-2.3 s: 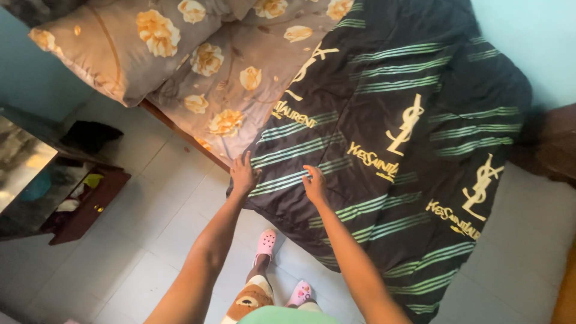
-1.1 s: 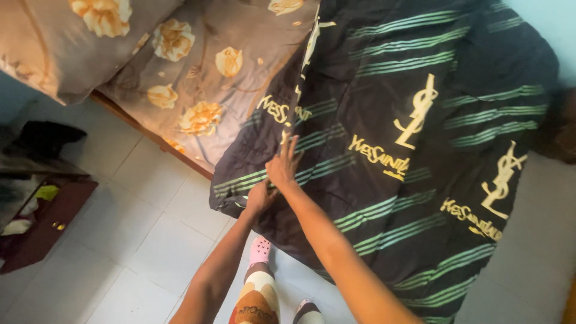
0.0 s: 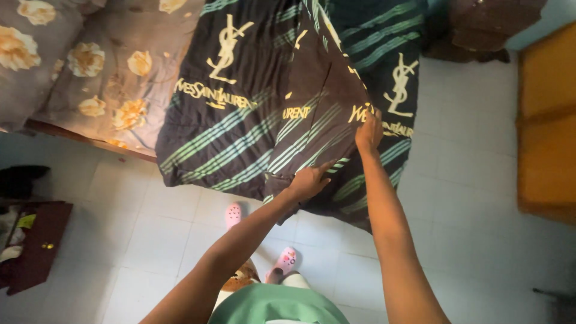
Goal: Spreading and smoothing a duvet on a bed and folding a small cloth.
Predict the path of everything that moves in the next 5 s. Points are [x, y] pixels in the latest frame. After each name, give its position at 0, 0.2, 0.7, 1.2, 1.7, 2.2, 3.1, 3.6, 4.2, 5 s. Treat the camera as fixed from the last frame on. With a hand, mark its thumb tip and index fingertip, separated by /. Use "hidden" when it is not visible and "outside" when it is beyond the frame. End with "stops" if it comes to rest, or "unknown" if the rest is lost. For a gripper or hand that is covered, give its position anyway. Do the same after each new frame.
black duvet with green stripes and yellow logos: [301, 90] [299, 103] [309, 119] [329, 126] [355, 137] [382, 150] [423, 147] [434, 128] [450, 125] [434, 68]
left hand: [330, 181]/[334, 159] [351, 192]/[355, 169] [379, 221]/[383, 206] [393, 235]/[398, 222] [409, 235]/[414, 224] [438, 251]/[444, 242] [457, 260]/[463, 237] [457, 274]/[451, 267] [477, 195]/[469, 178] [465, 106]/[456, 92]
right hand: [363, 124]/[367, 109] [387, 137]/[394, 122] [443, 155]/[446, 140] [454, 179]/[463, 161] [455, 180]/[454, 166] [462, 177]/[463, 163] [469, 175]/[467, 166] [453, 206]/[448, 199] [512, 151]/[504, 144] [502, 66]/[496, 56]

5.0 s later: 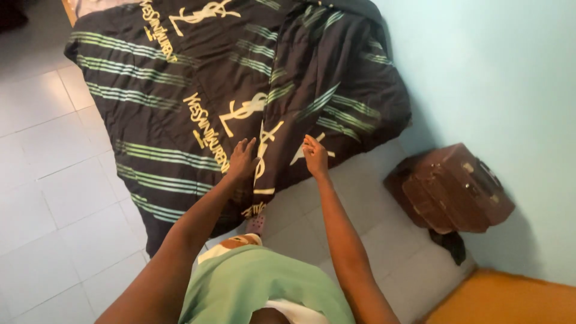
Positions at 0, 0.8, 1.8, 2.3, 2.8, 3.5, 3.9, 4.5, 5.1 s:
black duvet with green stripes and yellow logos: [239, 95] [280, 72] [275, 75] [276, 82] [279, 84] [277, 91] [279, 94] [270, 102] [280, 97]
left hand: [260, 158]/[254, 135] [305, 106]/[289, 91] [358, 132]/[353, 127] [371, 149]/[370, 136] [366, 164]/[377, 144] [362, 180]/[360, 172] [366, 166]/[361, 153] [363, 122]/[342, 127] [408, 124]/[406, 116]
right hand: [304, 145]/[307, 133] [315, 87]/[314, 75] [330, 88]/[327, 74] [378, 90]/[379, 69] [402, 88]/[402, 77] [403, 115]/[397, 119] [402, 130]/[399, 123] [387, 157]/[378, 147] [405, 130]/[398, 136]

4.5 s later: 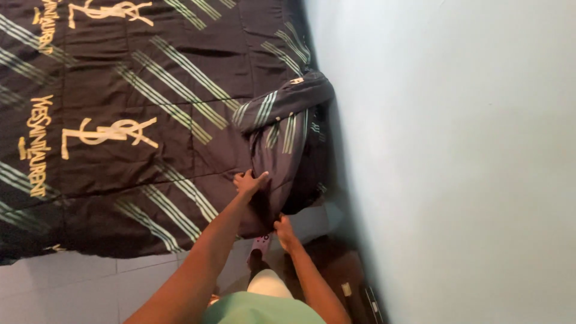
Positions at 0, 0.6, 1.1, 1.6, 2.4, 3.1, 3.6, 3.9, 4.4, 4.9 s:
black duvet with green stripes and yellow logos: [157, 108] [158, 108] [164, 110] [171, 111] [177, 105] [184, 101] [198, 104] [204, 101] [199, 108] [206, 100]
left hand: [268, 172]/[249, 168] [303, 194]/[303, 184] [317, 212]/[325, 208] [296, 235]/[298, 234] [281, 215]/[287, 208] [278, 195]/[285, 184] [299, 168]/[305, 145] [318, 146]/[318, 127] stops
right hand: [273, 222]/[273, 206] [313, 199]/[307, 203] [310, 173]/[304, 157] [358, 209]/[362, 208] [325, 200]/[329, 196] [349, 194]/[351, 191] [330, 154]/[333, 148] [327, 118]/[329, 111] [328, 126]/[328, 122] [330, 97]/[331, 97]

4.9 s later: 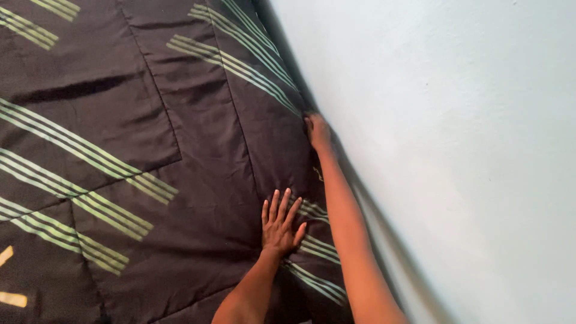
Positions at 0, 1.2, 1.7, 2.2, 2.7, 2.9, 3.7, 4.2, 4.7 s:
black duvet with green stripes and yellow logos: [135, 162] [140, 174] [46, 242] [11, 284] [71, 161] stops
left hand: [304, 223]/[299, 197] [310, 216]/[306, 194] outside outside outside outside outside outside outside
right hand: [306, 116]/[307, 114] [315, 184]/[320, 173] [336, 303]/[338, 296] [269, 316]/[270, 296] outside outside outside outside outside

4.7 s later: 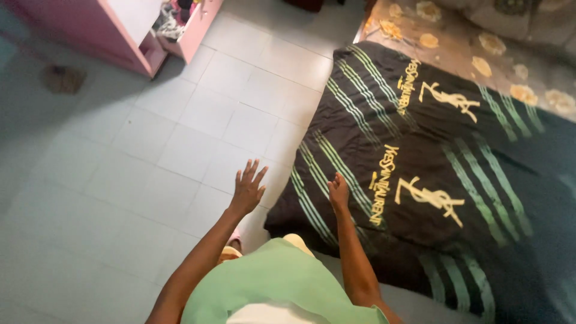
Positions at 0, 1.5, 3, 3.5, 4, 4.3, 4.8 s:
black duvet with green stripes and yellow logos: [432, 176] [432, 176] [387, 128] [383, 136] [379, 116] [374, 100] [374, 80]
left hand: [265, 187]/[267, 166] [309, 53]/[324, 36] [348, 63]/[356, 44] [334, 79]/[323, 92] [327, 73]/[327, 83] [322, 51]/[324, 58] [335, 22]/[340, 30]
right hand: [328, 181]/[337, 171] [348, 150]/[360, 156] [304, 190]/[275, 206] [312, 191]/[307, 196] [309, 171]/[312, 175] [300, 159]/[305, 164] [303, 163]/[305, 173]

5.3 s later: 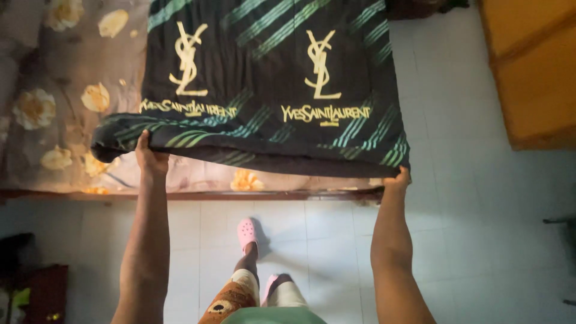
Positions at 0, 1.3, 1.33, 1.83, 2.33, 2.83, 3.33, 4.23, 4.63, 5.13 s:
black duvet with green stripes and yellow logos: [265, 76] [304, 20] [303, 17] [304, 5] outside [281, 34] [290, 67] [265, 121] [250, 130] [257, 125]
right hand: [399, 163]/[396, 166] outside outside unknown

